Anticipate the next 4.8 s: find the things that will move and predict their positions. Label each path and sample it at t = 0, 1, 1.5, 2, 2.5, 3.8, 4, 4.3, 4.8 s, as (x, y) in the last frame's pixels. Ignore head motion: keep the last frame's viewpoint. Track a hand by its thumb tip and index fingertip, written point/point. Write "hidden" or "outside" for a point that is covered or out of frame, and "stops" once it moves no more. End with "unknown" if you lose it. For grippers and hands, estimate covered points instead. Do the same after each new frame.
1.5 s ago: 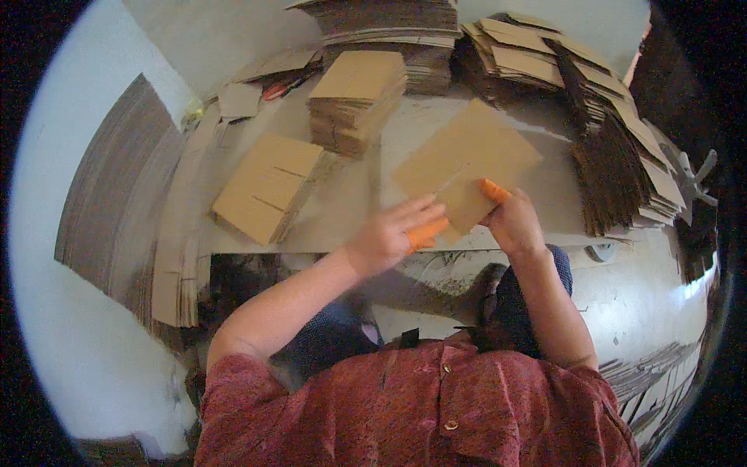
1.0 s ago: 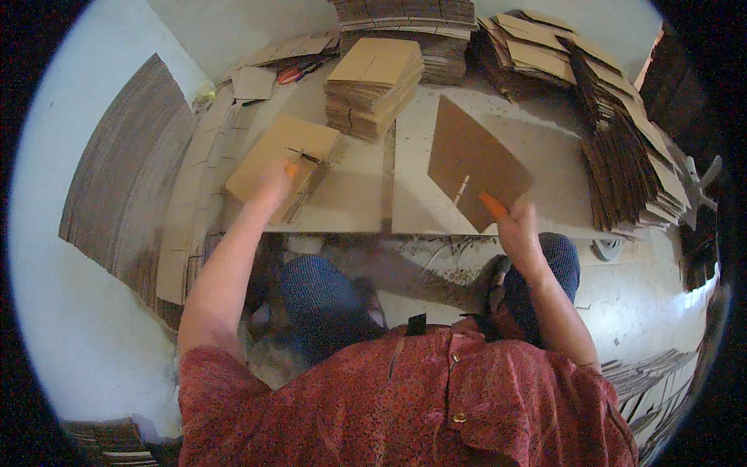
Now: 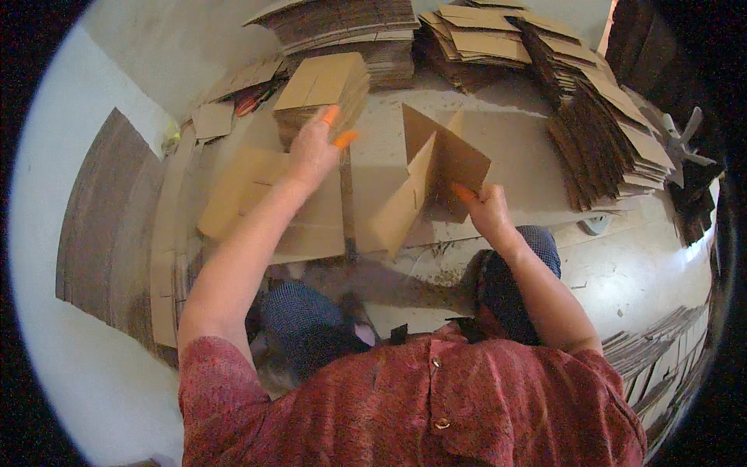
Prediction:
single-slot cardboard sheet: (449, 161) (461, 180) (461, 180) (461, 180) hidden hidden hidden hidden hidden
double-slot cardboard sheet: (409, 194) (402, 187) (420, 195) (444, 165) hidden hidden hidden hidden hidden
single-slot cardboard sheet: (317, 82) (507, 91) (478, 118) (453, 190) (481, 164) hidden hidden hidden hidden
single-slot cardboard sheet: hidden (327, 81) (327, 81) (327, 81) (327, 81) (415, 147) (435, 162) (427, 165) (404, 129)
double-slot cardboard sheet: (239, 193) (239, 193) (239, 193) (239, 193) (239, 193) (239, 193) (239, 193) (249, 188) (322, 205)
left hand: (350, 130)/(336, 110) (414, 181)/(407, 156) (414, 209)/(409, 197) (400, 192)/(404, 166) (479, 221)/(480, 178) (389, 196)/(396, 166) (337, 215)/(313, 179) (268, 196)/(261, 195) (327, 180)/(325, 175)
right hand: (456, 189)/(467, 202) (525, 131)/(521, 115) (489, 168)/(485, 158) (499, 197)/(506, 176) (516, 190)/(501, 162) (459, 155)/(446, 159) (458, 182)/(454, 184) (447, 203)/(450, 198) (420, 184)/(419, 161)

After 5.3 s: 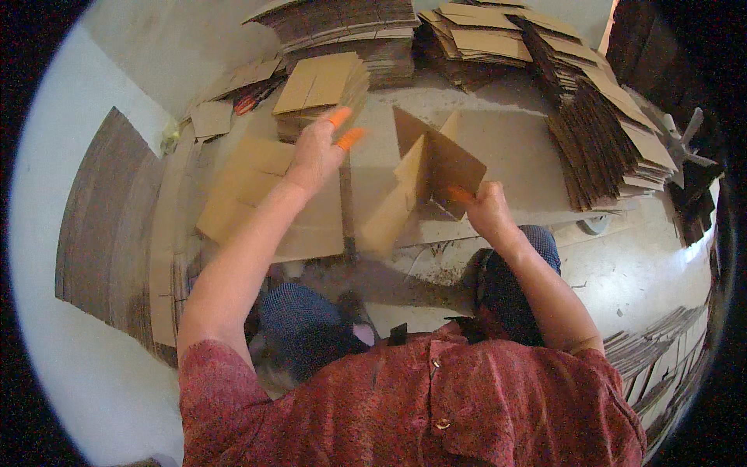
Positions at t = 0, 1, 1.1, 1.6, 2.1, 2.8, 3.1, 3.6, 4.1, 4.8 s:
single-slot cardboard sheet: (444, 163) (508, 121) (494, 119) (468, 159) (468, 159) (468, 159) hidden hidden hidden hidden
double-slot cardboard sheet: (403, 193) (462, 150) (443, 151) (424, 161) (427, 174) (465, 140) hidden hidden hidden hidden
single-slot cardboard sheet: (315, 82) (331, 72) (308, 67) (532, 65) (467, 124) (466, 173) (485, 139) (633, 91) (619, 91) hidden
single-slot cardboard sheet: hidden hidden hidden (325, 81) (325, 81) (325, 81) (325, 81) (325, 81) (320, 75) (431, 186)
left hand: (358, 131)/(349, 110) (313, 101)/(312, 91) (296, 95)/(299, 82) (406, 156)/(378, 115) (415, 183)/(406, 185) (438, 169)/(435, 138) (507, 210)/(496, 157) (358, 153)/(350, 123) (315, 108)/(317, 94) (276, 200)/(263, 190)
right hand: (454, 189)/(463, 195) (463, 140)/(462, 140) (454, 140)/(450, 142) (541, 114)/(533, 104) (485, 167)/(481, 158) (508, 133)/(515, 118) (511, 172)/(502, 153) (638, 128)/(635, 108) (590, 130)/(601, 110) (452, 210)/(454, 212)

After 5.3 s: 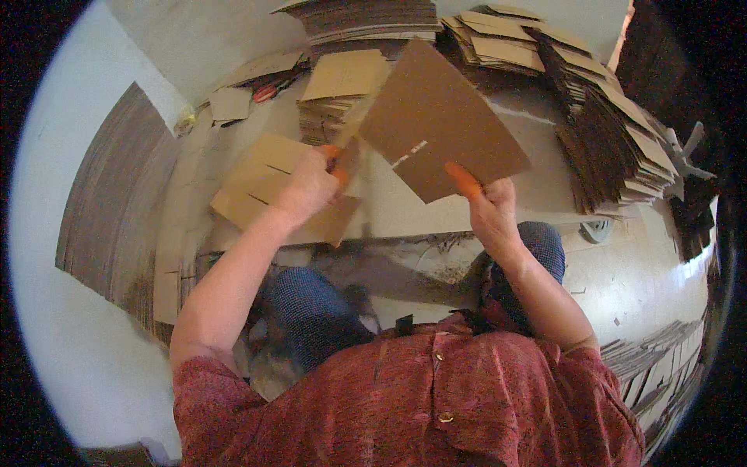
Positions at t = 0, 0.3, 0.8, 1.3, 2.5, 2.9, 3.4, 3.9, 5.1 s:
single-slot cardboard sheet: (439, 121) (445, 145) (470, 147) (480, 139) (500, 145) (502, 136) hidden hidden hidden
double-slot cardboard sheet: (348, 175) (401, 201) (439, 168) (444, 163) (458, 157) (478, 147) hidden hidden hidden
single-slot cardboard sheet: (343, 75) (343, 75) (343, 75) (350, 63) (456, 178) (471, 181) (593, 75) (642, 125) hidden
single-slot cardboard sheet: hidden hidden hidden hidden (358, 70) (358, 70) (358, 70) (358, 70) (454, 175)
left hand: (342, 170)/(346, 159) (402, 176)/(407, 168) (356, 107)/(343, 82) (341, 82)/(339, 71) (437, 190)/(434, 172) (432, 163)/(443, 142) (485, 231)/(475, 181) (338, 124)/(336, 90) (285, 199)/(273, 195)
right hand: (454, 174)/(450, 168) (463, 182)/(464, 183) (479, 170)/(486, 178) (529, 151)/(535, 134) (475, 204)/(475, 200) (524, 152)/(533, 134) (617, 156)/(616, 116) (633, 146)/(635, 141) (471, 205)/(472, 196)

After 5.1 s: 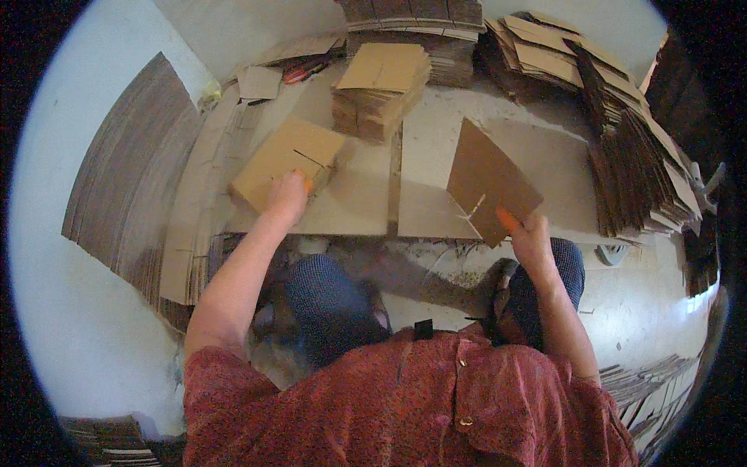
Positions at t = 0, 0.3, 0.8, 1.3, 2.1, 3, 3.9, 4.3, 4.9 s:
single-slot cardboard sheet: (490, 181) (476, 173) (477, 153) (503, 154) (519, 149) (519, 149) (542, 153) (529, 151) hidden
double-slot cardboard sheet: (286, 163) (289, 153) (410, 209) (465, 176) (491, 168) (467, 186) (500, 180) (493, 164) hidden
single-slot cardboard sheet: (381, 67) (381, 67) (381, 67) (381, 67) (404, 49) (561, 108) (497, 174) (487, 188) (520, 158)
left hand: (310, 185)/(298, 180) (295, 162)/(290, 164) (431, 175)/(425, 169) (389, 91)/(381, 66) (384, 65)/(379, 59) (459, 199)/(456, 181) (476, 203)/(473, 196) (471, 197)/(465, 195) (529, 225)/(527, 183)
right hand: (502, 214)/(503, 205) (491, 214)/(492, 209) (486, 190)/(485, 181) (507, 180)/(510, 184) (561, 139)/(549, 122) (576, 152)/(569, 139) (508, 206)/(510, 207) (498, 209)/(501, 209) (527, 191)/(521, 180)

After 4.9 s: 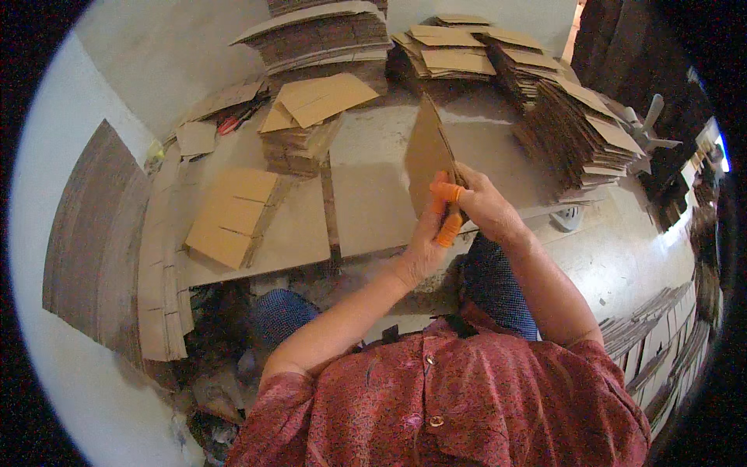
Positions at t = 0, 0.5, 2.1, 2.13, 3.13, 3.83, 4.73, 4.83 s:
single-slot cardboard sheet: (432, 158) (605, 40) hidden hidden hidden hidden hidden hidden
single-slot cardboard sheet: (326, 98) (326, 98) (387, 165) (381, 162) (421, 161) hidden hidden hidden
double-slot cardboard sheet: (231, 216) (231, 216) (239, 198) (248, 198) (390, 187) (421, 194) (392, 209) (391, 204)
single-slot cardboard sheet: hidden hidden (294, 109) (294, 109) (294, 108) (439, 128) (423, 159) (426, 154)
left hand: (452, 214)/(443, 178) (391, 214)/(384, 187) (249, 218)/(245, 216) (255, 216)/(252, 212) (298, 138)/(290, 119) (390, 180)/(399, 144) (384, 217)/(384, 206) (385, 216)/(383, 208)
right hand: (440, 185)/(436, 177) (615, 93)/(606, 54) (418, 202)/(415, 196) (414, 199)/(410, 192) (433, 176)/(437, 179) (471, 133)/(458, 125) (441, 195)/(436, 193) (439, 192)/(435, 191)

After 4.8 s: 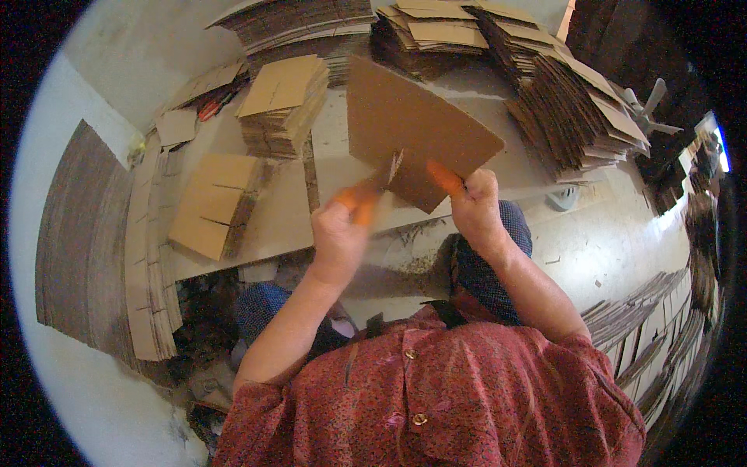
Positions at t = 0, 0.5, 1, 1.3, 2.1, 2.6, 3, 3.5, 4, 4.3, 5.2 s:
double-slot cardboard sheet: (379, 187) (397, 153) hidden hidden hidden hidden hidden hidden hidden hidden hidden
single-slot cardboard sheet: (418, 131) (404, 179) (438, 140) (616, 11) hidden hidden hidden hidden hidden hidden hidden
single-slot cardboard sheet: (278, 85) (278, 85) (278, 85) (278, 85) (283, 81) (273, 82) (272, 87) (403, 162) (401, 175) (378, 163) (409, 140)
double-slot cardboard sheet: (214, 204) (214, 204) (214, 204) (214, 204) (214, 204) (214, 204) (214, 204) (214, 204) (200, 205) (201, 197) (358, 152)
left hand: (372, 200)/(370, 191) (341, 192)/(357, 161) (440, 214)/(431, 159) (345, 185)/(334, 151) (292, 108)/(288, 95) (288, 102)/(282, 100) (282, 107)/(280, 101) (366, 206)/(378, 183) (221, 216)/(211, 213) (225, 191)/(217, 196) (297, 117)/(279, 94)
right hand: (433, 173)/(428, 172) (457, 183)/(470, 163) (473, 169)/(468, 146) (627, 73)/(620, 33) (495, 150)/(500, 126) (407, 210)/(405, 198) (404, 206)/(401, 200) (433, 171)/(419, 171) (423, 202)/(424, 200) (411, 202)/(409, 191) (418, 167)/(424, 168)

